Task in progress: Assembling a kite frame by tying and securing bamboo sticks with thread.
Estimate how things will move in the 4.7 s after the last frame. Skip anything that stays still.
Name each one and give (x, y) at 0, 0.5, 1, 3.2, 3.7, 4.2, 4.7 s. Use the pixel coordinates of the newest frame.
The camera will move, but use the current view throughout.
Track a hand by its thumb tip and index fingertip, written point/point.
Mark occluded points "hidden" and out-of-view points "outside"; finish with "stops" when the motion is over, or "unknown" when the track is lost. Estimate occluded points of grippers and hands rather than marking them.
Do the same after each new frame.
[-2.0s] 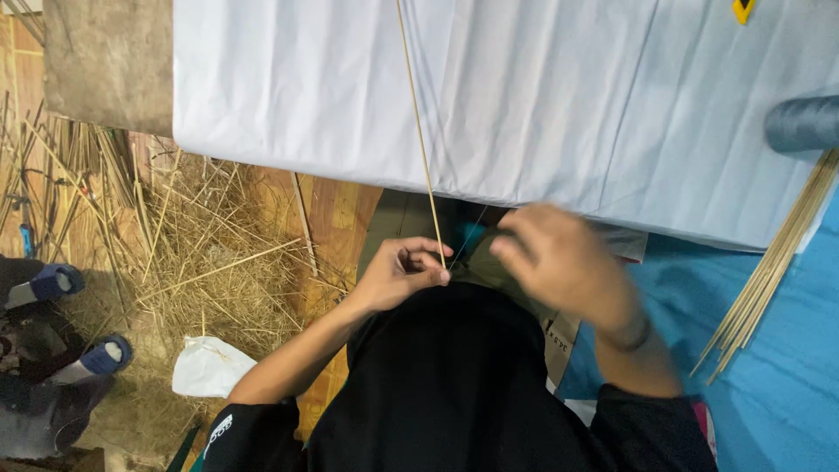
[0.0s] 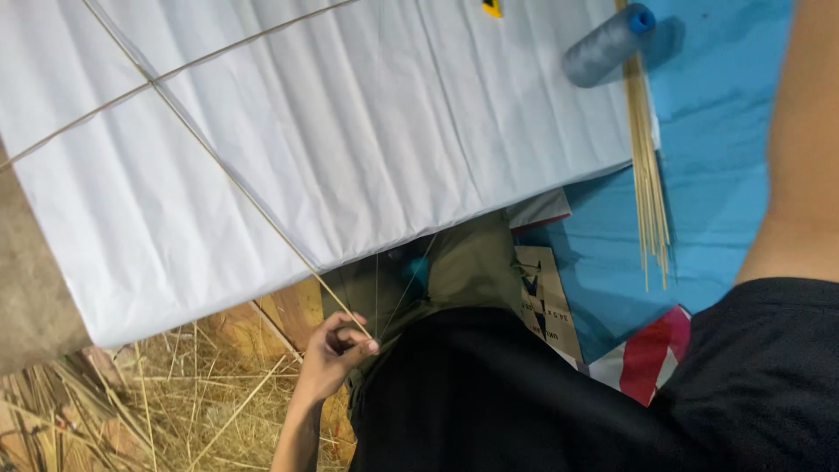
cross-shaped bamboo kite frame: (197, 138) (219, 130) (300, 212) (243, 145) (244, 146) (162, 190) (244, 197)
thin gray thread: (406, 291) (507, 269) (382, 285) (377, 286) (375, 284) (369, 280) (385, 251)
left hand: (374, 347)/(368, 323) (372, 345)/(366, 318) (381, 336)/(371, 305) (373, 335)/(331, 273) (368, 334)/(354, 294) (379, 323)/(369, 306) (394, 268)/(375, 252)

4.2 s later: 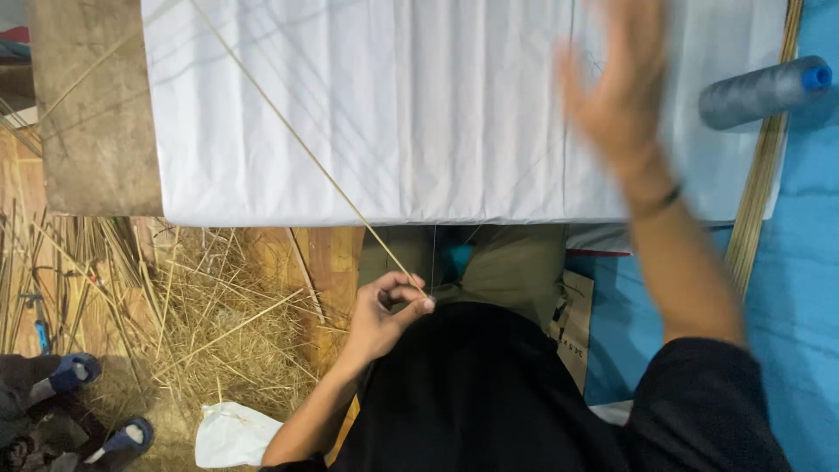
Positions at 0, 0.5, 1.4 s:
cross-shaped bamboo kite frame: (275, 110) (351, 142) (398, 155)
thin gray thread: (434, 260) (462, 238) (471, 237)
left hand: (430, 304)/(425, 284) (467, 258)/(453, 236) (470, 246)/(461, 227)

